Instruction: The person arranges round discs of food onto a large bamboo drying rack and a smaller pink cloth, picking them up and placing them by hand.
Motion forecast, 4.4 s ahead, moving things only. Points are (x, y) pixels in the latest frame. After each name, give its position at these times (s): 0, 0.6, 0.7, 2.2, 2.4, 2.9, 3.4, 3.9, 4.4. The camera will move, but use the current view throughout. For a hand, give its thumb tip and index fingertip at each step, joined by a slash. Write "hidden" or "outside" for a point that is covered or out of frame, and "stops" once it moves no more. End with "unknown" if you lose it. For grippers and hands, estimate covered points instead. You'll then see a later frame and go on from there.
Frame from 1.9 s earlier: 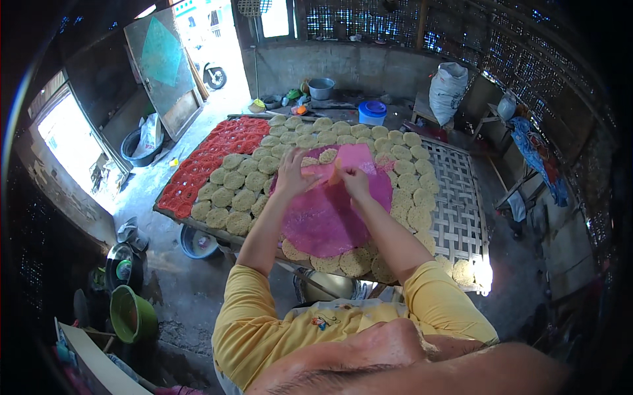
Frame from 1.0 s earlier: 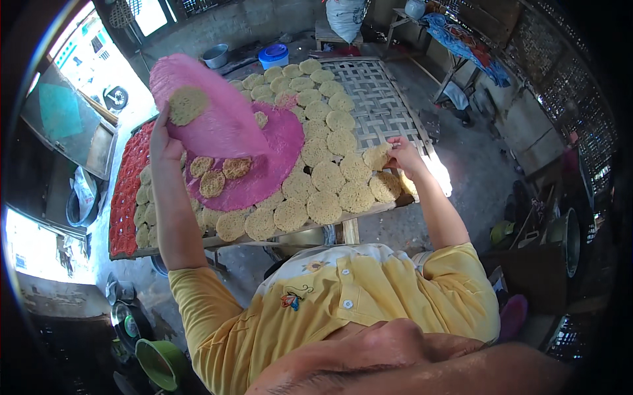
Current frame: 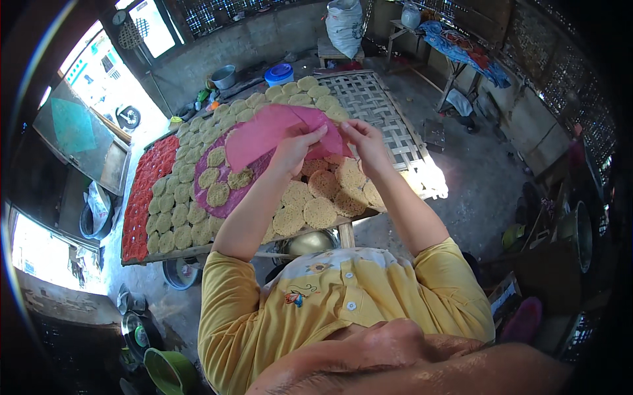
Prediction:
light pink round mesh cloth: (280, 133) (209, 131) (209, 125) (163, 201) stops
bright pink round mesh cloth: (235, 178) (235, 178) (235, 178) (235, 178) (235, 178) (241, 161) (251, 164) stops
round beige food disc: (336, 117) (394, 145) (398, 148) (397, 161) stops
round beige food disc: (218, 195) (218, 195) (218, 195) (218, 194) (218, 194) (222, 181) (215, 186) (222, 190) (211, 188)
round beige food disc: (239, 179) (239, 179) (239, 179) (239, 179) (242, 173) (248, 160) (238, 173) (247, 164) (254, 158)
left hand: (324, 127)/(326, 126) (161, 124)/(166, 110) (153, 126)/(160, 111) (223, 192)/(210, 194) (223, 196)/(212, 194) (227, 184)/(224, 178) (217, 188)/(209, 175) (229, 197)/(230, 188) (216, 197)/(216, 184)
right hand: (343, 126)/(341, 123) (403, 133)/(402, 134) (405, 137)/(403, 137) (240, 179)/(241, 173) (236, 182)/(238, 177) (250, 156)/(252, 158) (231, 178)/(242, 168) (246, 161)/(249, 161) (262, 149)/(262, 152)

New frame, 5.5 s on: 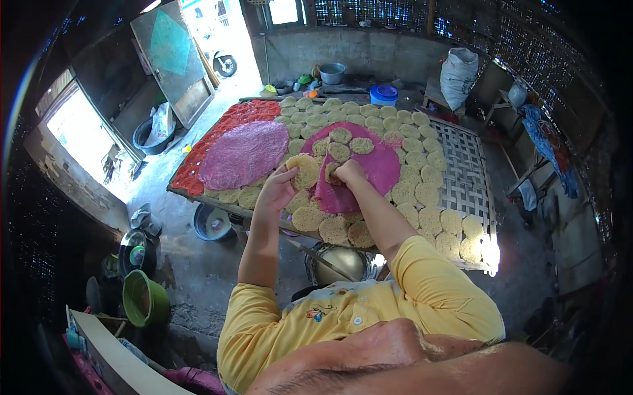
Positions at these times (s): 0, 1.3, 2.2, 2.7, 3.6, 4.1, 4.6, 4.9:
bright pink round mesh cloth: (350, 166) (350, 166) (350, 166) (350, 166) (352, 168) (357, 156) (372, 187) (374, 187)
round beige food disc: (303, 171) (349, 171) (452, 212) (447, 193) stops
round beige food disc: (333, 173) (487, 203) (490, 227) stops
left hand: (295, 168)/(303, 157) (338, 165)/(346, 157) (444, 211)/(455, 202) (371, 215)/(372, 193) (324, 189)/(335, 183) (329, 150)/(334, 140) (312, 199)/(311, 188) (349, 175)/(347, 167)
right hand: (337, 173)/(343, 169) (490, 206)/(490, 200) (460, 196)/(448, 199) (451, 190)/(449, 188) (418, 197)/(419, 191) (370, 162)/(368, 150) (429, 202)/(421, 200) (384, 174)/(384, 169)

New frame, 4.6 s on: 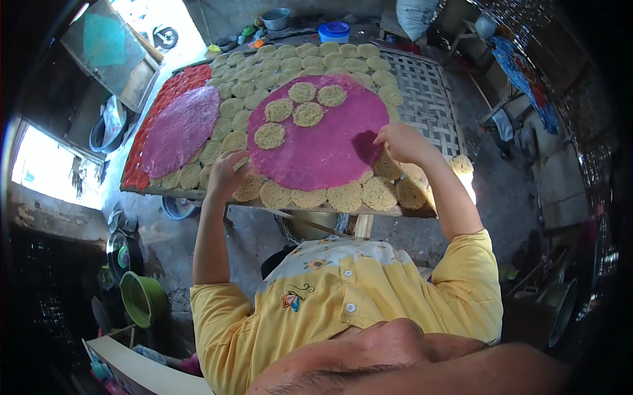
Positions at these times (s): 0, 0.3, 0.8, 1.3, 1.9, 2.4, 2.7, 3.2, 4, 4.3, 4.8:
round beige food disc: (308, 115) (308, 115) (295, 109) (415, 97) (431, 145) stops
round beige food disc: (331, 96) (331, 96) (331, 96) (331, 96) (331, 96) (333, 92) (322, 91) (359, 73) (456, 143) stops
round beige food disc: (279, 110) (279, 110) (279, 110) (279, 110) (279, 110) (279, 110) (279, 110) (279, 110) (279, 110) (279, 110) (320, 103)
left hand: (251, 161)/(248, 149) (290, 124)/(287, 115) (295, 138)/(289, 114) (297, 117)/(283, 103) (282, 101)/(279, 101) (302, 119)/(288, 98) (302, 123)/(288, 99) (296, 124)/(285, 99) (279, 103)/(258, 98) (276, 102)/(255, 96) (305, 102)/(301, 94)
right hand: (387, 144)/(377, 141) (329, 117)/(330, 112) (311, 114)/(310, 107) (422, 93)/(417, 90) (442, 142)/(440, 140) (344, 106)/(346, 101) (323, 105)/(325, 100) (364, 75)/(361, 72) (456, 142)/(452, 139) (460, 149)/(458, 144) (346, 105)/(349, 94)

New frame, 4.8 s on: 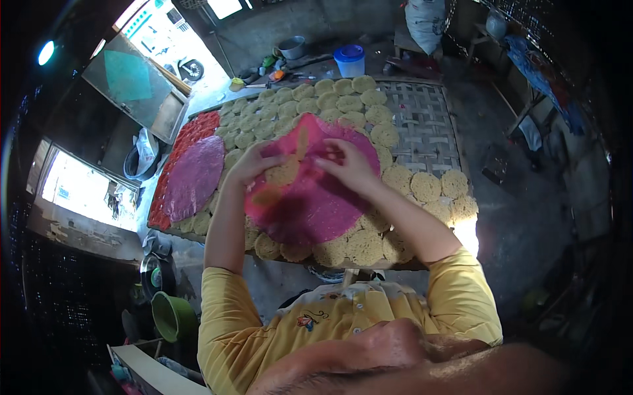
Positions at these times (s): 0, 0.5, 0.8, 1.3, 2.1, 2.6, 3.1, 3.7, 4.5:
bright pink round mesh cloth: (313, 182) (312, 182) (321, 179) (320, 184) (324, 181) (323, 180) (321, 183) (319, 183) (351, 172)
round beige food disc: (303, 141) (328, 143) (411, 132) (404, 153) (400, 157) stops
round beige food disc: (283, 171) (285, 174) (287, 175) (285, 182) (292, 178) (302, 170) (383, 137) (431, 155) (417, 169)
round beige food disc: (266, 197) (266, 197) (266, 197) (266, 197) (266, 197) (266, 197) (266, 197) (298, 214) (368, 216)
left hand: (284, 162)/(284, 151) (277, 160)/(285, 148) (280, 162)/(285, 157) (280, 190)/(283, 176) (287, 186)/(290, 174) (275, 179)/(286, 176) (269, 180)/(278, 176) (288, 214)/(287, 199) (366, 190)/(372, 187)
right hand: (323, 160)/(328, 145) (331, 141)/(327, 138) (414, 126)/(409, 126) (409, 150)/(407, 148) (332, 172)/(336, 152) (307, 165)/(306, 162) (384, 139)/(383, 130) (435, 155)/(435, 145) (374, 196)/(366, 190)

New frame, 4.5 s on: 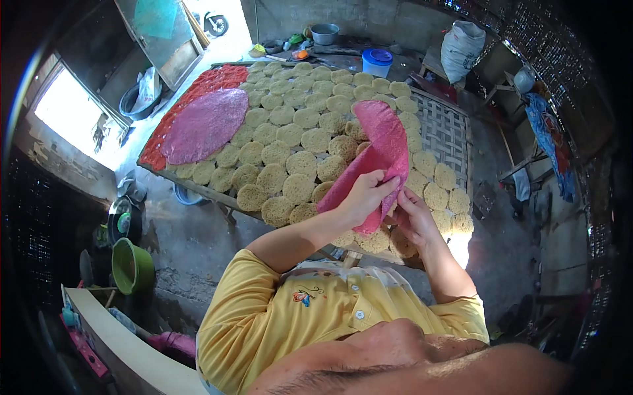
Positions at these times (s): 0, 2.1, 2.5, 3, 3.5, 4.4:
light pink round mesh cloth: (205, 125) (205, 125) (205, 125) (205, 130) (197, 117) (333, 181)
bright pink round mesh cloth: (374, 163) (273, 117) (351, 124) (343, 186) (345, 190) (372, 134)
left hand: (396, 181)/(399, 181) (256, 62)/(262, 45) (208, 151)/(209, 130) (210, 163)/(211, 151) (191, 128)/(191, 126) (363, 262)/(370, 260)
right hand: (400, 189)/(390, 182) (312, 147)/(328, 79) (403, 135)/(387, 108) (353, 244)/(345, 224) (356, 257)/(353, 242) (404, 272)/(406, 268)

